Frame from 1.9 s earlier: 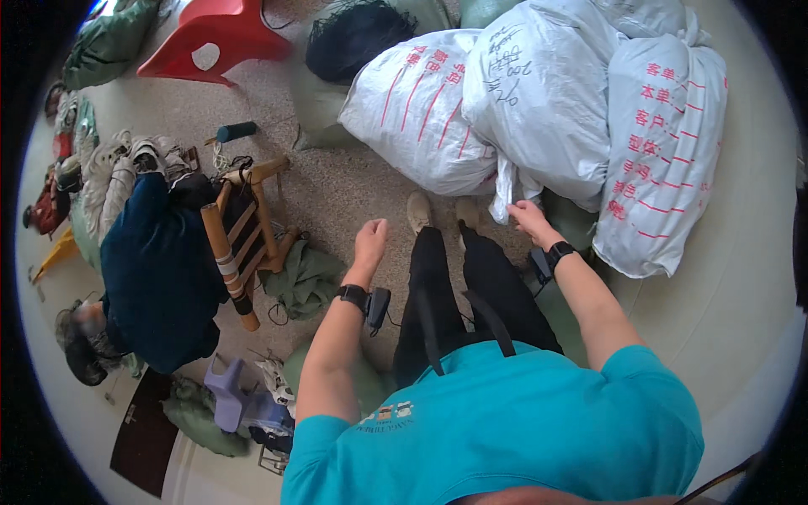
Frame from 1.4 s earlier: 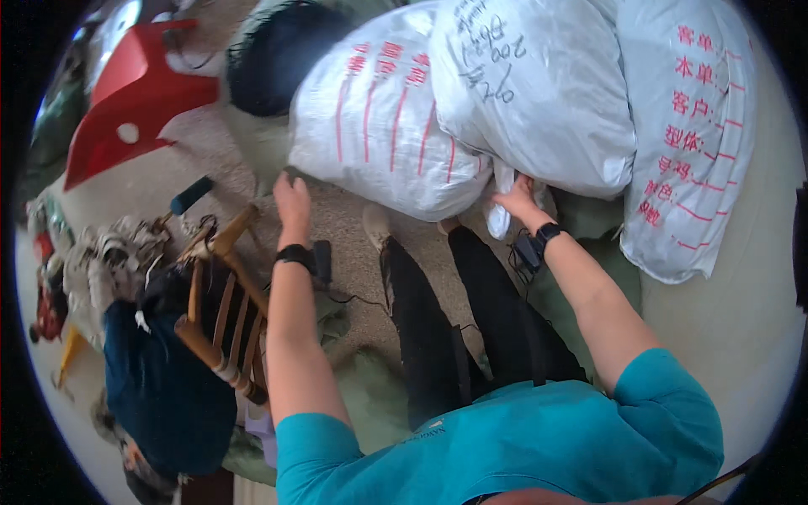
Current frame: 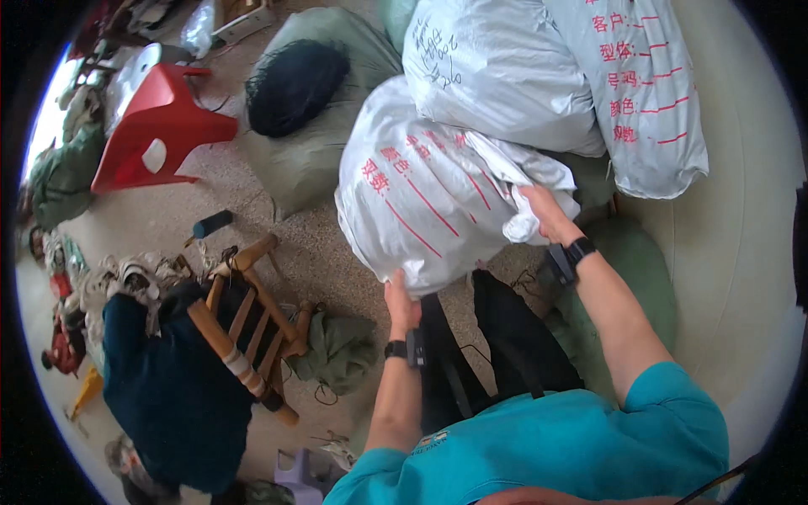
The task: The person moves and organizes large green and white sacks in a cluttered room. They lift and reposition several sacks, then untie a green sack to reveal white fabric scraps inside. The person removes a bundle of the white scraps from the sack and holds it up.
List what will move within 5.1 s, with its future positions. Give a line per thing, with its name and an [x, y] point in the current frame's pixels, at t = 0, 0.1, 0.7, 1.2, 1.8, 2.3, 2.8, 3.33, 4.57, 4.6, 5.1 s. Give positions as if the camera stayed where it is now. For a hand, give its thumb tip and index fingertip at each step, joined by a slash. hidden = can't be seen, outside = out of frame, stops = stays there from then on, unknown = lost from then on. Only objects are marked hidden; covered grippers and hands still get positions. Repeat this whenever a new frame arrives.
white woven sack with red print: [429, 196] [441, 215] [473, 320] [564, 371] [597, 375] [634, 369] [681, 346] hidden [687, 21] [689, 20] [682, 19]
left hand: [398, 269]/[399, 262] [404, 289]/[404, 280] [417, 413]/[415, 401] [439, 477]/[435, 452] [564, 407]/[559, 392] [651, 386]/[646, 375] [710, 333]/[701, 323] unknown
right hand: [520, 187]/[512, 190] [537, 200]/[527, 204] [588, 318]/[574, 315] [681, 398]/[669, 382] [589, 467]/[583, 455] [560, 462]/[554, 455] [594, 435]/[588, 429] [778, 366]/[775, 350] [717, 19]/[705, 23] [725, 23]/[711, 24] [526, 103]/[522, 92]

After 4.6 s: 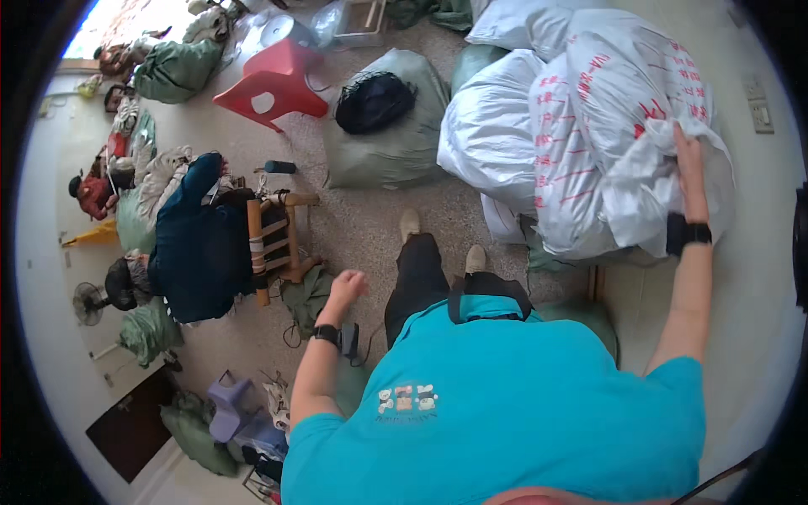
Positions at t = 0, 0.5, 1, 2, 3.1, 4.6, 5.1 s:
gray-green sack topped with black cords: [385, 133] [385, 133] [385, 133] [392, 144] [390, 143] [461, 260] [455, 250]
left hand: [361, 274]/[363, 277] [315, 211]/[318, 215] [320, 174]/[323, 181] [338, 162]/[330, 176] [380, 179]/[392, 177] [474, 324]/[480, 326] [371, 337]/[377, 336]
right hand: [674, 124]/[668, 128] [477, 165]/[481, 159] [413, 153]/[416, 159] [441, 153]/[447, 166] [400, 181]/[409, 184] [508, 311]/[509, 301] [526, 304]/[529, 302]

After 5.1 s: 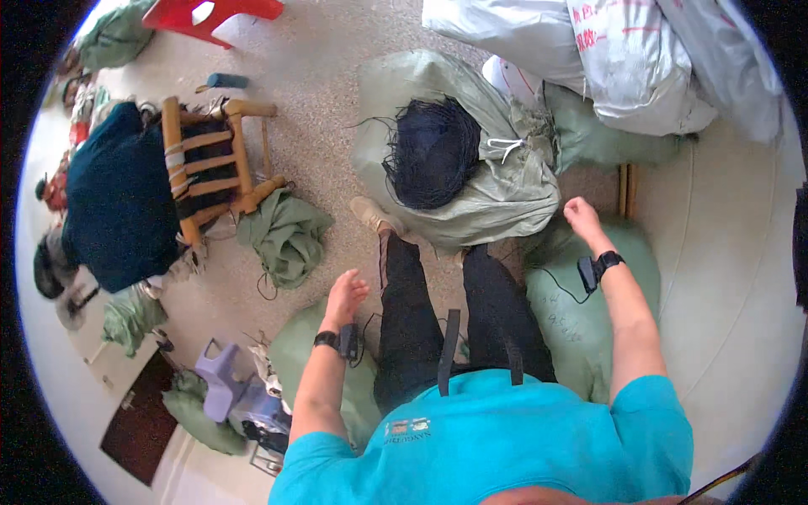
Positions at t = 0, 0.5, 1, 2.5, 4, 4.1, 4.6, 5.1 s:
light green tied sack: [309, 360] [309, 360] [309, 360] [332, 377] [317, 383] [303, 383] [274, 363] [286, 369]
left hand: [349, 273]/[358, 271] [396, 376]/[408, 377] [385, 399]/[394, 391] [351, 443]/[349, 446] [316, 442]/[320, 435] [287, 435]/[291, 430] [242, 410]/[248, 405] [265, 430]/[261, 430]
right hand: [565, 208]/[568, 207] [535, 228]/[537, 226] [491, 228]/[497, 228] [295, 345]/[298, 337] [269, 394]/[270, 388] [255, 406]/[259, 399] [241, 401]/[236, 396] [254, 405]/[253, 402]

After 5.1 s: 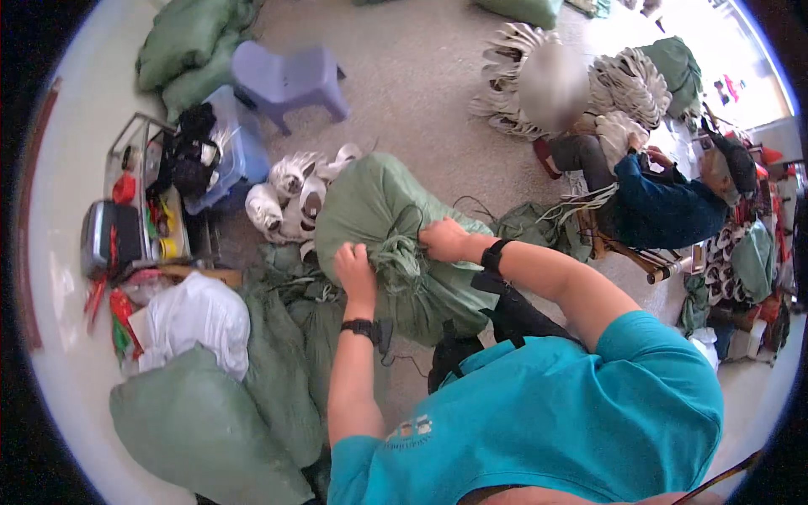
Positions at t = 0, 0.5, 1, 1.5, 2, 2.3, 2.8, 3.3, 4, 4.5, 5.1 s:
light green tied sack: [394, 246] [400, 242] [469, 195] [471, 78] [421, 21] outside outside outside outside outside outside
left hand: [362, 257]/[362, 248] [358, 256]/[358, 249] [453, 238]/[448, 242] [448, 151]/[442, 150] [373, 64]/[373, 62] [387, 14]/[379, 13] outside outside outside outside outside
right hand: [432, 250]/[429, 243] [423, 243]/[420, 233] [510, 230]/[504, 229] [496, 149]/[495, 150] [448, 78]/[444, 78] [436, 47]/[432, 47] outside outside outside outside outside

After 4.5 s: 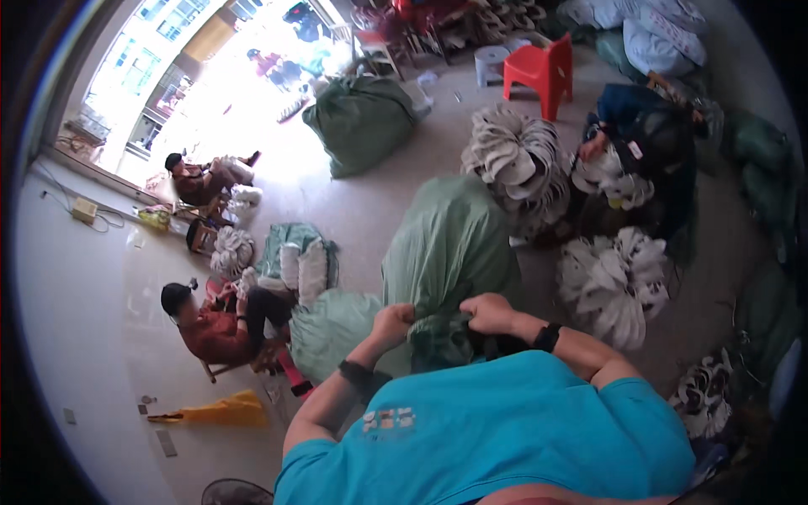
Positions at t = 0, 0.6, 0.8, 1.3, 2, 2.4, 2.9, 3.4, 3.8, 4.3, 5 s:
light green tied sack: [451, 259] [368, 224] [358, 197] [367, 116] [396, 101] [389, 83] [417, 95] [410, 92] [375, 76] [392, 94] [395, 90]
left hand: [417, 325]/[406, 325] [354, 292]/[349, 290] [347, 254]/[345, 254] [348, 150]/[344, 148] [318, 191]/[321, 192] [354, 138]/[355, 142] [399, 108]/[378, 109] [382, 111]/[381, 114] [327, 106]/[316, 95] [313, 122]/[313, 124] [345, 102]/[348, 93]
right hand: [472, 324]/[469, 318] [400, 261]/[396, 259] [392, 225]/[388, 225] [394, 142]/[394, 143] [401, 87]/[406, 88] [392, 79]/[398, 75] [493, 121]/[495, 125] [434, 100]/[437, 102] [373, 75]/[380, 59] [385, 89]/[395, 79] [387, 87]/[397, 81]

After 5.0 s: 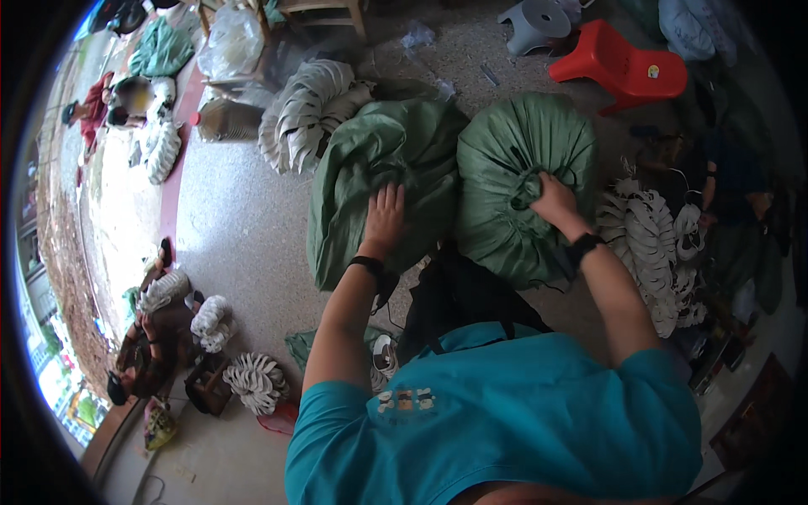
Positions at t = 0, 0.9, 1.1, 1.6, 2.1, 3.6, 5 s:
light green tied sack: [526, 187] [519, 187] [501, 184] [497, 177] [525, 190] [509, 159] [533, 109]
dark green tied sack: [379, 189] [350, 182] [340, 185] [342, 186] [333, 173] stops
left hand: [405, 212]/[400, 187] [319, 256]/[323, 248] [284, 251]/[288, 241] [304, 230]/[291, 217] [427, 233]/[426, 218] [469, 221]/[460, 220] [520, 112]/[518, 121]
right hand: [531, 200]/[540, 177] [527, 204]/[538, 179] [502, 201]/[510, 175] [491, 193]/[506, 170] [508, 312]/[511, 306] [623, 334]/[618, 332] [677, 91]/[681, 91]

